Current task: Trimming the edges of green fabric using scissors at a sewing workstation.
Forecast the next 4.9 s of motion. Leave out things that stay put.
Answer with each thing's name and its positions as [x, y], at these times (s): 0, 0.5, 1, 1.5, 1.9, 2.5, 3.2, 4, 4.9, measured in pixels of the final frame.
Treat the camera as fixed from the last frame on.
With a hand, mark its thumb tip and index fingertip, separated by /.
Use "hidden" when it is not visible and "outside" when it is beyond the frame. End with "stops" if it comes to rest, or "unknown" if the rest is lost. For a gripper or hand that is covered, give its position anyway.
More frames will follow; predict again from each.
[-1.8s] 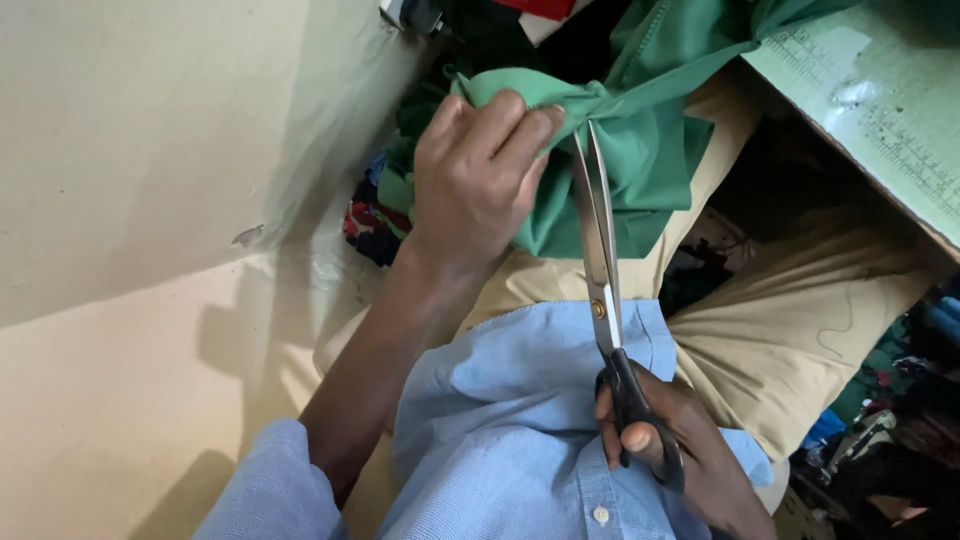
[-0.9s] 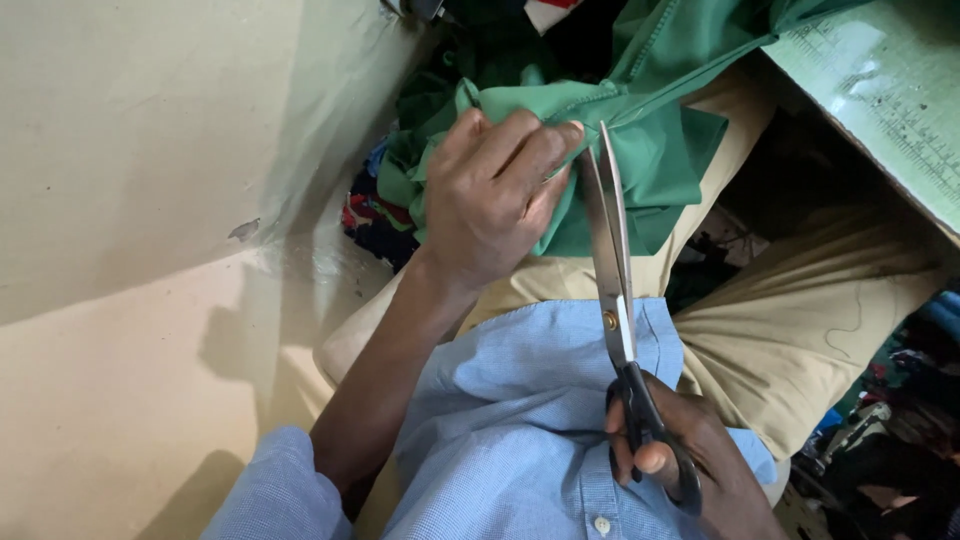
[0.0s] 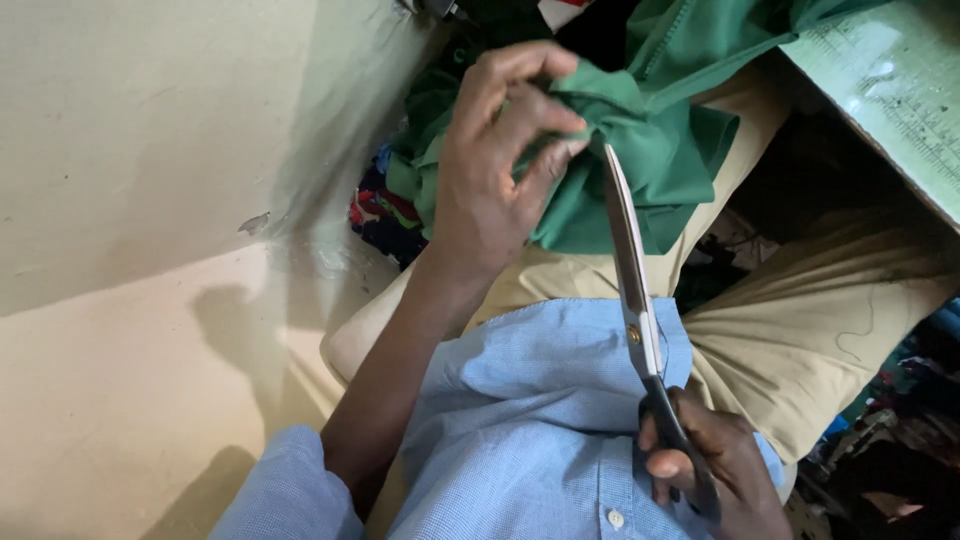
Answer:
black-handled tailor's scissors: [642, 334] [662, 316] [614, 287] [654, 265] [691, 272] [676, 297] [665, 296] [722, 329] [602, 329]
green fabric garment: [645, 117] [650, 97] [585, 68] [548, 69] [580, 82] [684, 68] [679, 53] outside [651, 113]
left hand: [579, 133]/[578, 127] [583, 119]/[581, 111] [471, 145]/[481, 149] [458, 124]/[466, 147] [483, 140]/[485, 128] [642, 116]/[642, 84] [645, 101]/[631, 117] [673, 119]/[680, 96] [465, 173]/[462, 150]
right hand: [654, 448]/[646, 456] [682, 440]/[652, 433] [648, 418]/[648, 394] [690, 385]/[710, 367] [709, 389]/[728, 391] [698, 415]/[660, 415] [691, 420]/[649, 417] [732, 445]/[695, 449] [628, 449]/[630, 453]

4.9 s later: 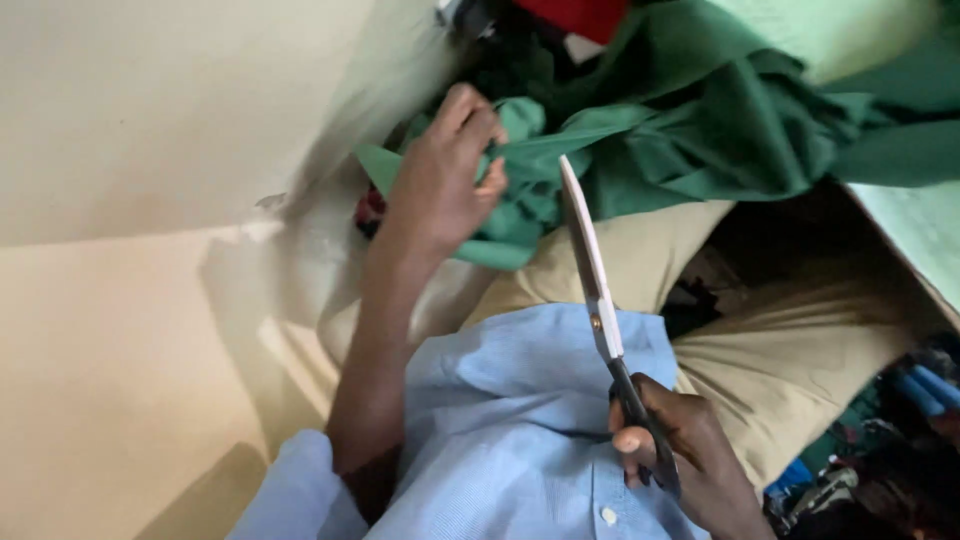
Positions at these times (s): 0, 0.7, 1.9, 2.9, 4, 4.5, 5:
black-handled tailor's scissors: [603, 322] [626, 288] [656, 314] [650, 349] outside [854, 297] [660, 286]
green fabric garment: [667, 135] [596, 106] [732, 137] [737, 127] [865, 122] [815, 111] [749, 85]
left hand: [494, 168]/[496, 146] [485, 125]/[492, 160] [637, 150]/[643, 134] [649, 140]/[642, 145] [651, 137]/[682, 120] [683, 198]/[653, 192] [605, 110]/[613, 103]
right hand: [618, 430]/[615, 443] [638, 393]/[652, 393] [683, 416]/[632, 422] [674, 460]/[639, 462] [923, 449]/[831, 416] [813, 407]/[754, 402] [684, 387]/[651, 392]

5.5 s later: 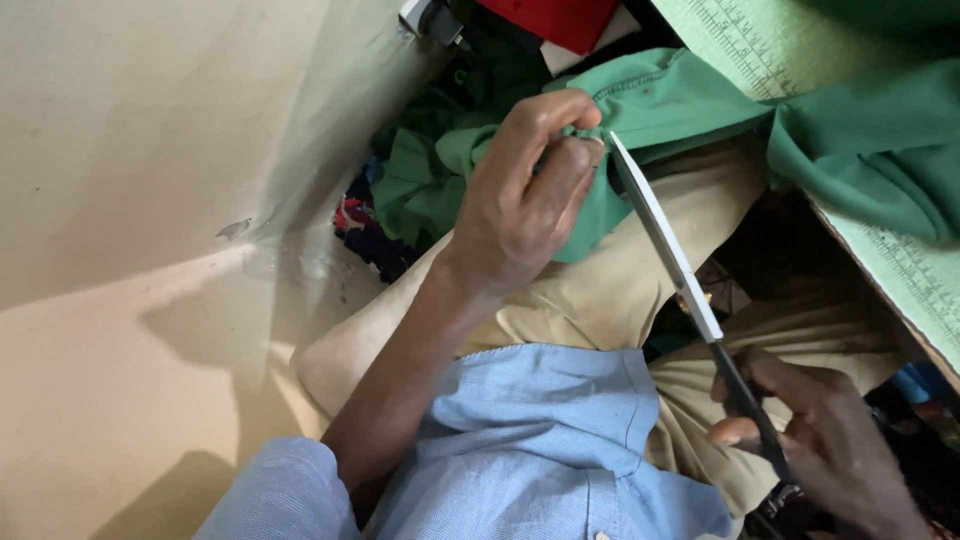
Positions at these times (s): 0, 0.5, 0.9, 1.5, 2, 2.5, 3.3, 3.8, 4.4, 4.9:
black-handled tailor's scissors: [694, 301] [725, 307] [766, 310] [735, 314] [720, 324] [746, 347] outside [874, 226] [613, 341] [571, 353]
green fabric garment: [735, 120] [742, 127] [803, 137] [853, 141] [872, 126] [877, 124] [931, 181] [707, 217] [657, 211] [581, 222]
left hand: [587, 141]/[594, 148] [605, 137]/[590, 157] [704, 152]/[686, 135] [748, 118]/[743, 123] [762, 133]/[743, 146] [762, 105]/[757, 109] outside/[537, 507] [576, 284]/[546, 279] [461, 205]/[460, 203] [422, 199]/[431, 226]
right hand: [704, 425]/[720, 412] [741, 419]/[773, 421] [759, 421]/[740, 425] [772, 434]/[693, 427] [710, 433]/[697, 443] [759, 461]/[731, 487] outside [764, 335]/[810, 310] [593, 456]/[602, 486] [590, 492]/[601, 462]

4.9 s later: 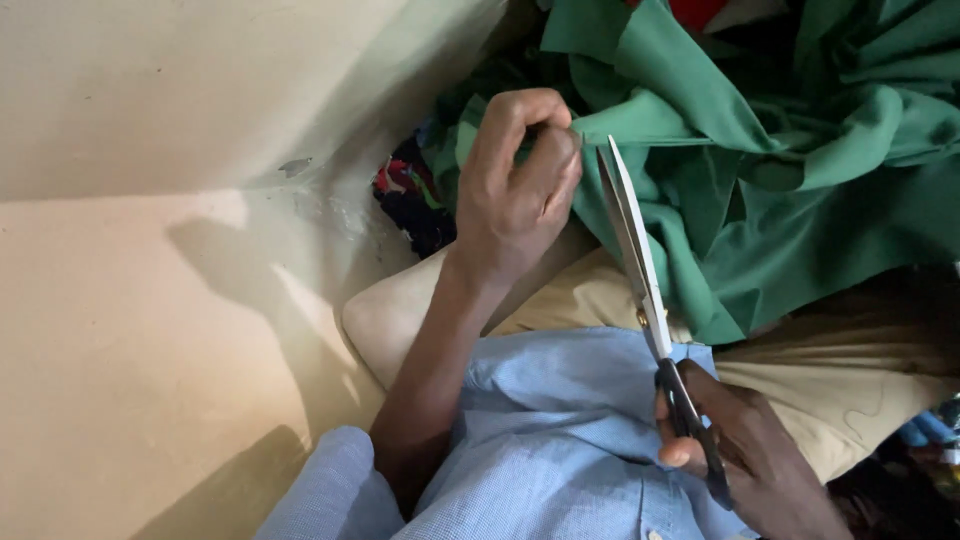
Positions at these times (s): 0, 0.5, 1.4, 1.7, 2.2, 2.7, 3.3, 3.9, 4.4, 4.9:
black-handled tailor's scissors: [653, 318] [677, 315] [816, 388] [898, 403] [766, 379] [729, 353] [719, 366] [717, 376] [823, 385] outside
green fabric garment: [735, 165] [745, 171] [812, 188] [806, 178] [840, 181] [826, 178] [843, 188] [839, 187] [842, 148] outside
left hand: [558, 126]/[565, 154] [570, 132]/[574, 173] [699, 194]/[678, 194] [698, 136]/[682, 130] [762, 168]/[763, 153] [740, 156]/[756, 158] [764, 182]/[734, 215] [744, 169]/[744, 161] [792, 82]/[815, 61] [918, 501]/[873, 452]
right hand: [672, 450]/[664, 431] [682, 445]/[696, 433] [826, 522]/[770, 513] [881, 526]/[811, 491] [772, 503]/[727, 505] [739, 485]/[698, 466] [737, 493]/[683, 477] [729, 490]/[694, 493] [810, 503]/[747, 491] outside

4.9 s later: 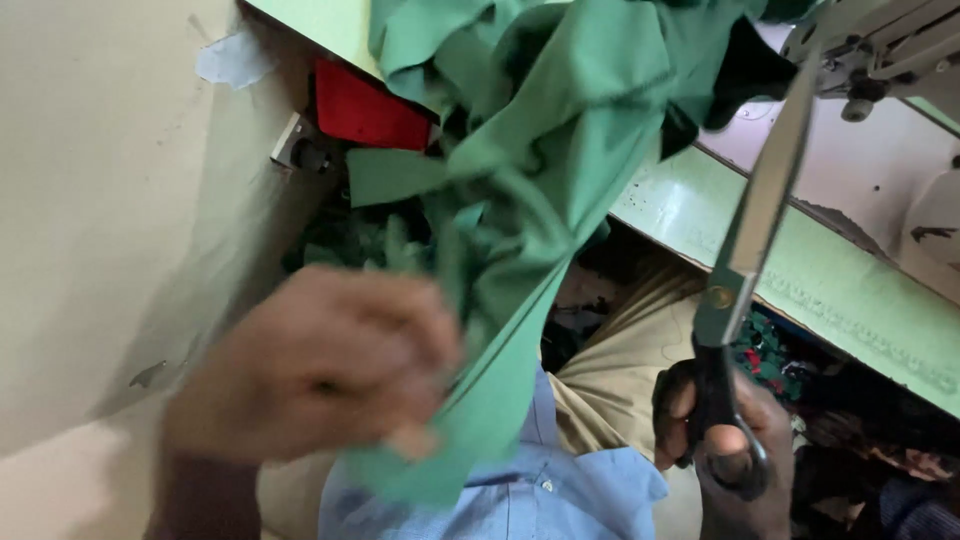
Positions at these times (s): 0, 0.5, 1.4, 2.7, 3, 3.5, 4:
black-handled tailor's scissors: [725, 299] [489, 370] [485, 330] [487, 359] [497, 359] [529, 347] [532, 315]
green fabric garment: [540, 172] [449, 226] [377, 243] [468, 217] [458, 218] [472, 211] [462, 197]
left hand: [434, 418]/[424, 400] [286, 289]/[280, 267] [271, 260]/[268, 276] [405, 239]/[400, 247] [403, 238]/[400, 249] [416, 222]/[415, 211] [395, 211]/[396, 235]
right hand: [720, 434]/[673, 415] [520, 466]/[541, 484] [527, 426]/[536, 393] [523, 439]/[525, 460] [521, 447]/[534, 461] [555, 434]/[560, 448] [565, 406]/[576, 399]

